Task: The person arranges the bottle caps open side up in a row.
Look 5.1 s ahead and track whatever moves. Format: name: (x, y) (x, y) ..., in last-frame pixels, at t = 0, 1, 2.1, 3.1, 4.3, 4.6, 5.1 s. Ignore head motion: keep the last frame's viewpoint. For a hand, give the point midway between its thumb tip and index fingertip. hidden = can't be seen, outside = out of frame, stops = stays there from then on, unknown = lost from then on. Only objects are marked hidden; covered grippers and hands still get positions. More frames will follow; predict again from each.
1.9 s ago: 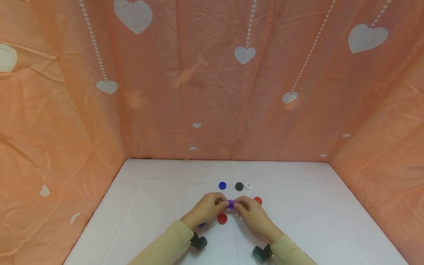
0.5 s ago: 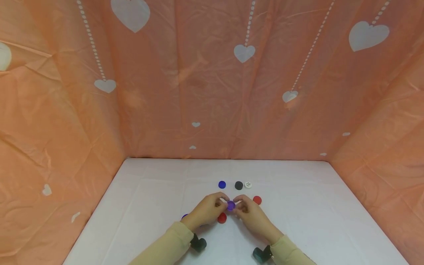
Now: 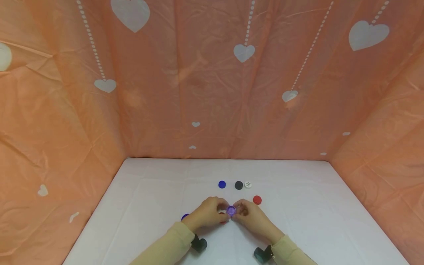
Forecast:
red bottle cap: (257, 199) (257, 199) (256, 199) (251, 204) (240, 200) stops
left hand: (228, 213) (227, 219) (245, 207) (247, 208) (237, 202) stops
right hand: (230, 213) (230, 218) (255, 201) (253, 207) (241, 202) stops

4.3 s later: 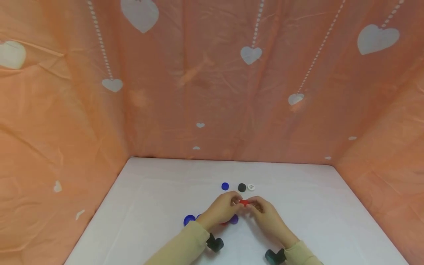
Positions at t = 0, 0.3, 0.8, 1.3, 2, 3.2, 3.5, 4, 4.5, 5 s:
red bottle cap: (244, 202) (242, 204) (242, 203) (242, 205) (242, 203) (243, 216) stops
left hand: (241, 204) (240, 206) (238, 205) (237, 206) (236, 203) (237, 221) (237, 221) (233, 210) (220, 189) (218, 192)
right hand: (244, 204) (243, 205) (243, 204) (243, 206) (243, 203) (242, 218) (242, 219) (240, 209) (227, 187) (223, 190)

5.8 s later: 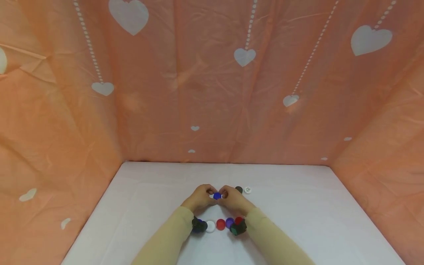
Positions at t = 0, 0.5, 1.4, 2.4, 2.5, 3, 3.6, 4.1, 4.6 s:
small blue bottle cap: (217, 196) (217, 196) (229, 196) (232, 200) (233, 201) (234, 203) (237, 205) (241, 208) (247, 215)
left hand: (215, 199) (215, 199) (225, 198) (227, 200) (228, 201) (229, 202) (232, 204) (236, 207) (244, 220)
right hand: (216, 199) (216, 198) (228, 197) (234, 202) (234, 202) (235, 204) (239, 205) (239, 210) (245, 217)

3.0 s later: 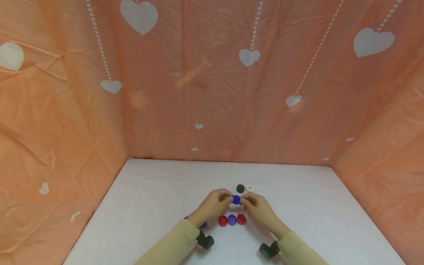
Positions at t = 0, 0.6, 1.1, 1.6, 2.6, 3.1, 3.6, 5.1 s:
small blue bottle cap: (237, 199) (240, 202) (243, 205) (249, 212) (250, 219) stops
left hand: (231, 199) (235, 201) (239, 204) (246, 217) (244, 223) (239, 198) (233, 193) (235, 194)
right hand: (237, 201) (241, 202) (242, 207) (247, 214) (249, 221) (246, 193) (241, 188) (239, 193)

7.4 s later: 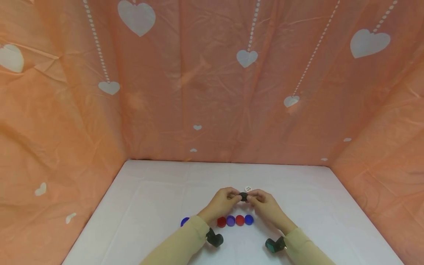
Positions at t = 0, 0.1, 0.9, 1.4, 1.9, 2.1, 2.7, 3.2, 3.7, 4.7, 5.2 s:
black bottle cap: (243, 197) (244, 197) (243, 199) (243, 200) (243, 200) (244, 201) (250, 207) (256, 213) (258, 217) stops
left hand: (239, 197) (239, 197) (238, 199) (238, 198) (238, 199) (239, 200) (245, 207) (252, 218) (253, 223) (252, 220) (244, 202)
right hand: (245, 197) (245, 197) (244, 198) (244, 199) (244, 201) (244, 203) (248, 209) (255, 215) (257, 219) (257, 216) (253, 199)

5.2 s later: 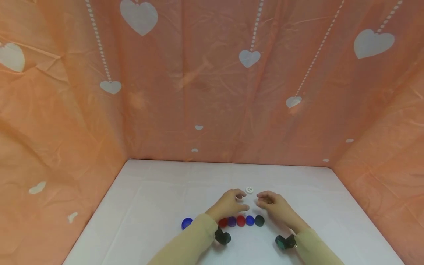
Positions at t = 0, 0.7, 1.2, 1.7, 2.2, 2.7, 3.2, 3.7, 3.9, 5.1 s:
small white printed bottle cap: (250, 190) (249, 190) (245, 193) (243, 196) (243, 197) (245, 194) (250, 190) (249, 192) (248, 194) (249, 199)
left hand: (246, 202) (239, 196) (239, 198) (240, 199) (240, 200) (242, 197) (246, 192) (244, 194) stops
right hand: (254, 200) (248, 193) (245, 196) (243, 198) (243, 199) (244, 196) (248, 191) (249, 193) (249, 193) (250, 198)

